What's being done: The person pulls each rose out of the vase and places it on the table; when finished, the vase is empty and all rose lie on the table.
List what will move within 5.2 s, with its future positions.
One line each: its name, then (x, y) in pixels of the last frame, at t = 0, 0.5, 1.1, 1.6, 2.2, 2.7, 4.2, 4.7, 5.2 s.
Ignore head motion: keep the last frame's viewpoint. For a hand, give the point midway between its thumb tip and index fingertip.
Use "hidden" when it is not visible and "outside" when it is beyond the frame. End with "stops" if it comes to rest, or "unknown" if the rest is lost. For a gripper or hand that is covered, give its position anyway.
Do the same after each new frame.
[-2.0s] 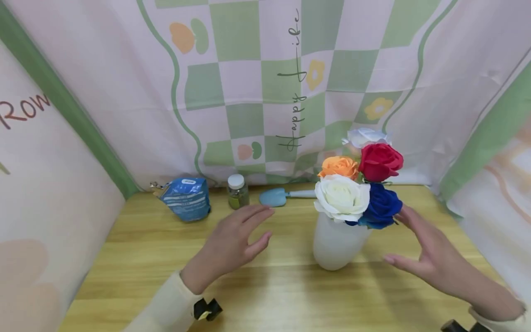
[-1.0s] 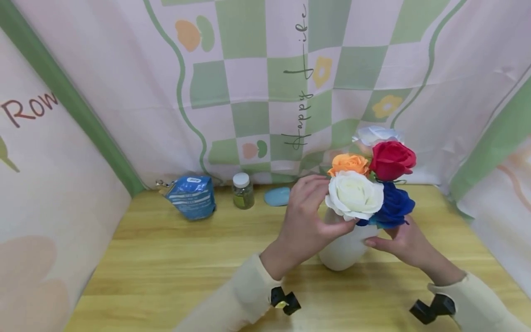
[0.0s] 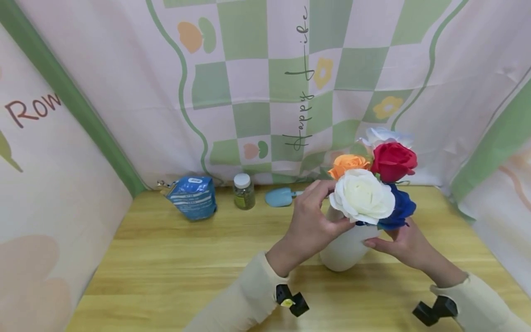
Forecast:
cream white rose: (362, 196) (363, 188) (366, 173) (362, 164) (322, 161) (304, 159) (327, 155) (333, 148) (336, 143)
left hand: (363, 203) (364, 192) (366, 181) (361, 173) (332, 170) (320, 165) (339, 162) (345, 155) (346, 152)

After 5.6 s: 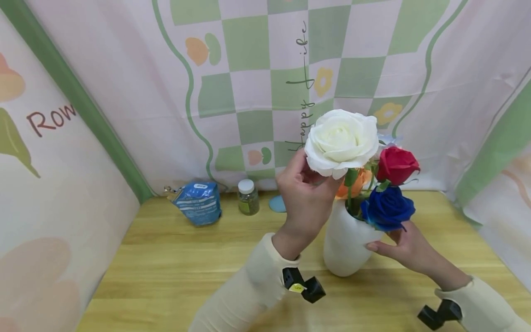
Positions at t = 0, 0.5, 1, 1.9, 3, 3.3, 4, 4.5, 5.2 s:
cream white rose: (342, 143) (320, 136) (242, 140) (203, 167) (232, 177) (257, 188) (283, 218) (285, 226) (289, 228)
left hand: (348, 152) (329, 146) (267, 145) (228, 168) (250, 188) (273, 201) (295, 228) (293, 233) (296, 236)

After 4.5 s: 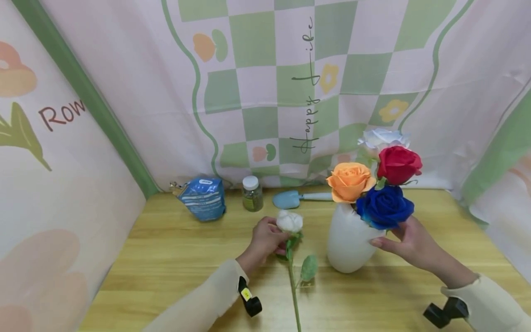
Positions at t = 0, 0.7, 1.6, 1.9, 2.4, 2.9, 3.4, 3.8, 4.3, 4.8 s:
cream white rose: (290, 222) (293, 224) (300, 227) stops
orange rose: (351, 182) (351, 182) (351, 182) (351, 182) (352, 180) (354, 174) (351, 168) (341, 157) (335, 153) (328, 147)
left hand: (297, 230) (299, 233) (310, 200) (338, 199) (360, 193) (364, 189) (358, 183) (354, 176) (351, 166) (348, 164)

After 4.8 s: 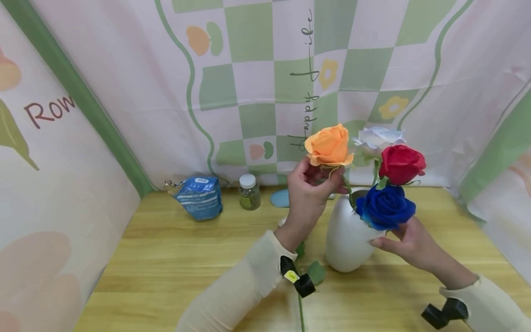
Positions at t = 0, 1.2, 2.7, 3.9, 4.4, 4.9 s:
orange rose: (329, 147) (295, 144) (255, 155) (231, 163) (216, 161) (236, 158)
left hand: (349, 163) (325, 155) (285, 157) (264, 166) (249, 166) (258, 177)

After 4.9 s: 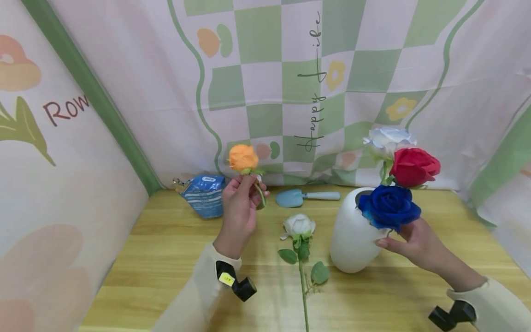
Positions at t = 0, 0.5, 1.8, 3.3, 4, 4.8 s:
orange rose: (243, 158) (255, 178) (267, 210) (272, 225) (273, 224) (268, 220)
left hand: (265, 176) (270, 200) (279, 225) (293, 245) (292, 249) (333, 208)

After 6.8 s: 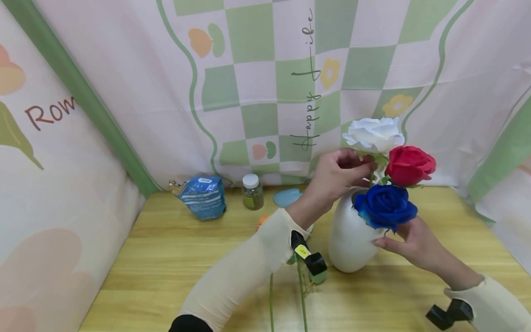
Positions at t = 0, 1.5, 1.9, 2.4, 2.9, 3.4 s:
pale blue rose: (374, 135) (300, 130) (280, 126) (258, 127) (244, 131) (230, 135)
left hand: (385, 165) (335, 151) (317, 143) (297, 139) (285, 140) (270, 144)

